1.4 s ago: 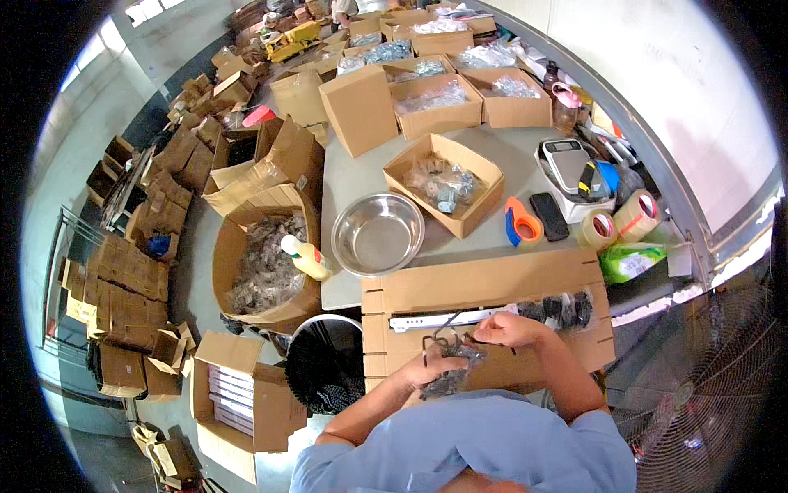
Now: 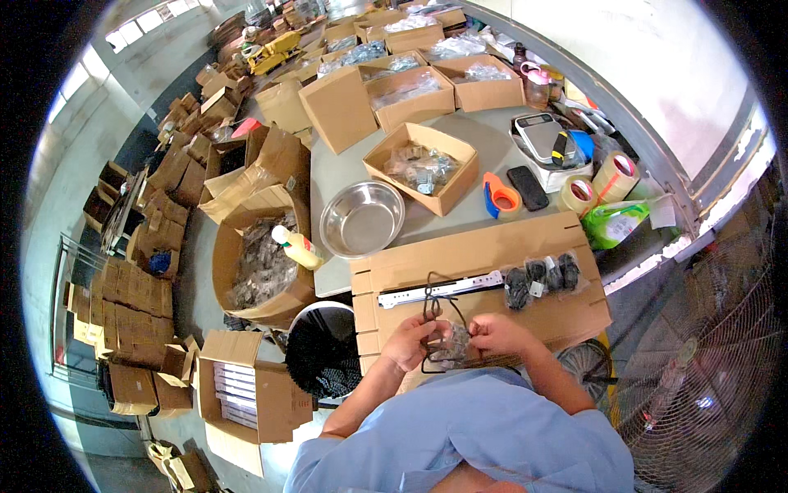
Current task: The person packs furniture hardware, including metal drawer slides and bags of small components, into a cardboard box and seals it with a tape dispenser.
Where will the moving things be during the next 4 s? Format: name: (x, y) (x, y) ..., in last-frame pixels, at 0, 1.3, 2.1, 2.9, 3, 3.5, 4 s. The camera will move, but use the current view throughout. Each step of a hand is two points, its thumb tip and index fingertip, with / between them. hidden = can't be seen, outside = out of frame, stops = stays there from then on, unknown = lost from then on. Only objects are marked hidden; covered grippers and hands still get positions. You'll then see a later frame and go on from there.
black bent wire hook rack: (443, 320) (489, 294) (506, 280) (532, 273) (532, 271) (542, 272) (560, 284)
left hand: (435, 324)/(441, 317) (444, 317)/(448, 308) (458, 350)/(454, 323) (459, 360)/(471, 335) stops
right hand: (471, 340)/(473, 337) (475, 306)/(469, 312) (495, 308)/(499, 303) (539, 286)/(537, 274) (536, 283)/(535, 272) (545, 258)/(545, 252) (571, 240)/(568, 243)

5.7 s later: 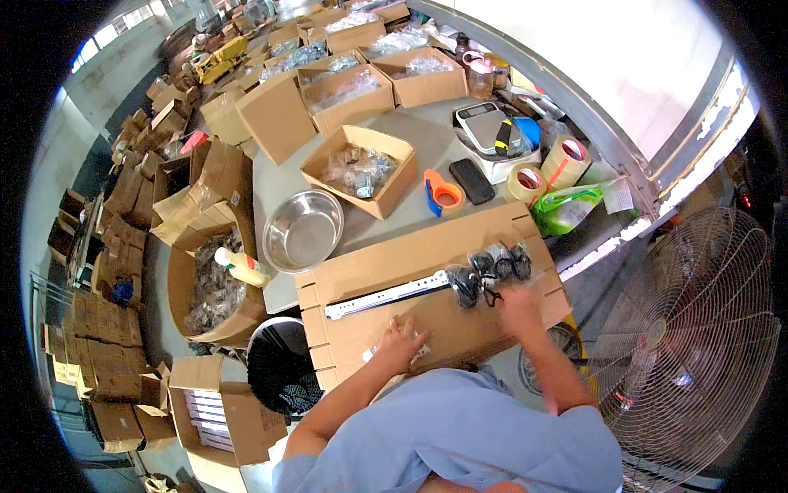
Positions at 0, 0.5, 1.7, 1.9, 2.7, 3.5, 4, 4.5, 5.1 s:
black bent wire hook rack: (495, 272) hidden (479, 270) stops
small clear bag of screws: (395, 350) (389, 351) (380, 356) (379, 357) (379, 357) (379, 357) (379, 357) hidden hidden
long folding cardboard carton: (433, 299) (433, 299) (422, 292) (425, 297) (421, 301) (413, 306) stops
shallow open cardboard tray: (358, 170) (358, 170) (358, 170) (358, 170) (361, 165) (380, 310) (374, 193) (376, 171) (367, 181)
bunch of clear hardware bags: (358, 170) (358, 170) (358, 170) (358, 170) (360, 169) (377, 259) (390, 316) (392, 325) (379, 324)
left hand: (410, 365)/(427, 331) (417, 355)/(433, 327) (417, 346)/(433, 330) (424, 352)/(435, 337) (432, 357)/(437, 339) (430, 335)/(432, 329) (431, 356)/(426, 335) (393, 322)/(383, 305) (430, 316)/(424, 291)
right hand: (501, 302)/(504, 299) (491, 270)/(489, 257) (428, 247)/(433, 236) (415, 229)/(425, 223) (420, 201)/(415, 199) (449, 315)/(454, 251) (449, 225)/(443, 202) (396, 181)/(398, 188) (398, 232)/(402, 225)

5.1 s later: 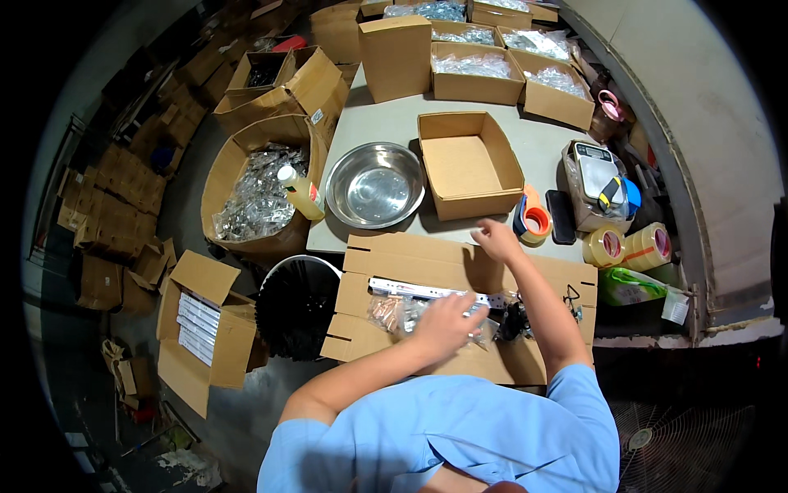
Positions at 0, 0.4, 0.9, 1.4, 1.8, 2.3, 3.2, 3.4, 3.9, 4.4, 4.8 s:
long folding cardboard carton: (461, 309) (469, 310) (476, 310) (476, 312) (480, 313) (477, 320) (479, 311) (477, 311) (478, 310) (476, 312) (473, 315)
bunch of clear hardware bags: (425, 318) (431, 316) (434, 314) hidden hidden hidden (458, 310) (459, 310) hidden hidden hidden
left hand: (476, 332)/(483, 307) (492, 357)/(511, 331) (437, 365)/(472, 341) (463, 323)/(463, 290) (459, 334)/(476, 292) (458, 343)/(477, 292) (451, 317)/(453, 304) (452, 318)/(453, 305) (458, 325)/(470, 300) (490, 342)/(505, 308) (526, 349)/(541, 323)
right hand: (478, 232)/(483, 225) (500, 266)/(506, 246) (505, 276)/(513, 251) (508, 332)/(512, 298) (499, 335)/(511, 298) (520, 353)/(534, 299) (525, 354)/(524, 311) (525, 352)/(527, 306) (523, 349)/(533, 303) (520, 347)/(524, 297) (519, 237)/(520, 217)

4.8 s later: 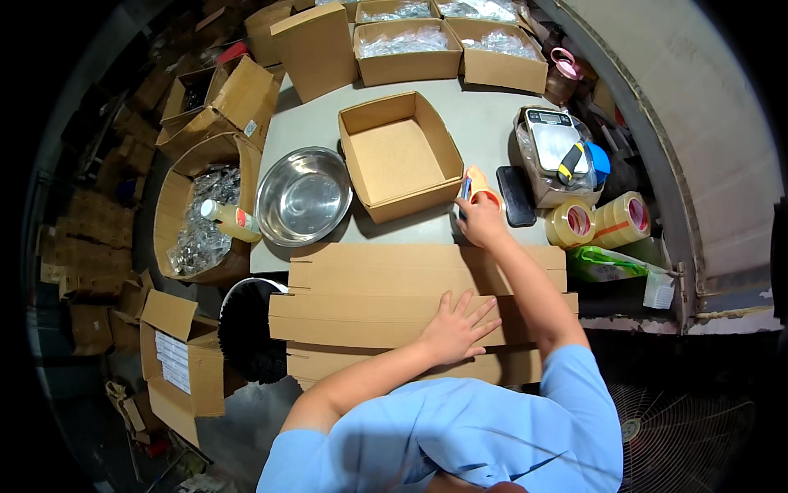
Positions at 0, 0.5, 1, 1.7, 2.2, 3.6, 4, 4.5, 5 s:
long folding cardboard carton: (421, 319) (419, 319) (423, 318) (428, 313) (422, 313) (410, 314) (394, 304) (374, 296) (376, 310)
orange and blue tape dispenser: (477, 201) (534, 279) (527, 356) (521, 397) (432, 407) (446, 306) (439, 322) stops
left hand: (483, 350)/(497, 320) (493, 345)/(506, 318) (492, 343)/(504, 315) (519, 335)/(528, 295) (393, 340)/(401, 304) (383, 334)/(393, 286) (326, 331)/(294, 325) (314, 297)/(298, 305) (312, 303)/(296, 305)
right hand: (464, 224)/(462, 202) (530, 261)/(526, 252) (528, 353)/(529, 339) (530, 387)/(529, 371) (426, 390)/(425, 372) (411, 338)/(415, 313) (344, 291)/(330, 264) (299, 295)/(308, 288) (315, 294)/(312, 270)

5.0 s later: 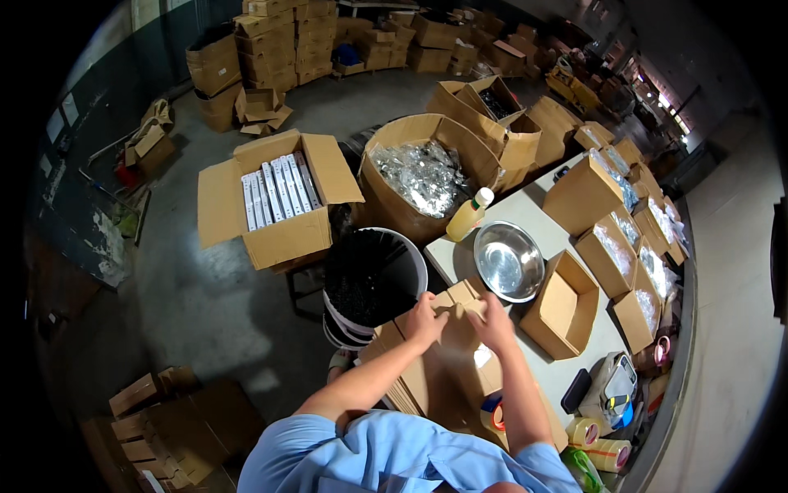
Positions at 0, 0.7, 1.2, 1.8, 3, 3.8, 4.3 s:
long folding cardboard carton: (484, 367) (492, 376) (487, 371) (483, 382) (505, 429) (500, 423) (487, 418)
orange and blue tape dispenser: (496, 413) (467, 324) (486, 354) (482, 358) (506, 424) stops
left hand: (450, 315)/(437, 302) (446, 285)/(450, 299) (444, 289)/(448, 303) (434, 306)/(424, 303) (462, 377)/(467, 366) (521, 437)/(532, 435) (518, 437)/(518, 422)
right hand: (472, 317)/(483, 304) (468, 349)/(485, 323) (487, 377)/(492, 346) (486, 370)/(483, 349) (502, 447)/(517, 462) (520, 437)/(522, 443) (516, 432)/(508, 439)

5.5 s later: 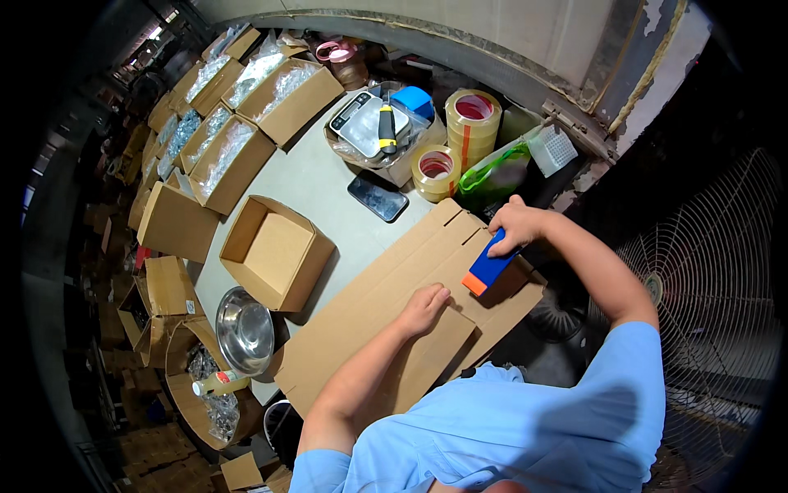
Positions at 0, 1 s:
long folding cardboard carton: (412, 364) (385, 388)
orange and blue tape dispenser: (491, 263) (495, 288)
left hand: (448, 291)/(447, 304) (373, 426)/(342, 412)
right hand: (494, 257)/(509, 242) (471, 321)/(472, 300)

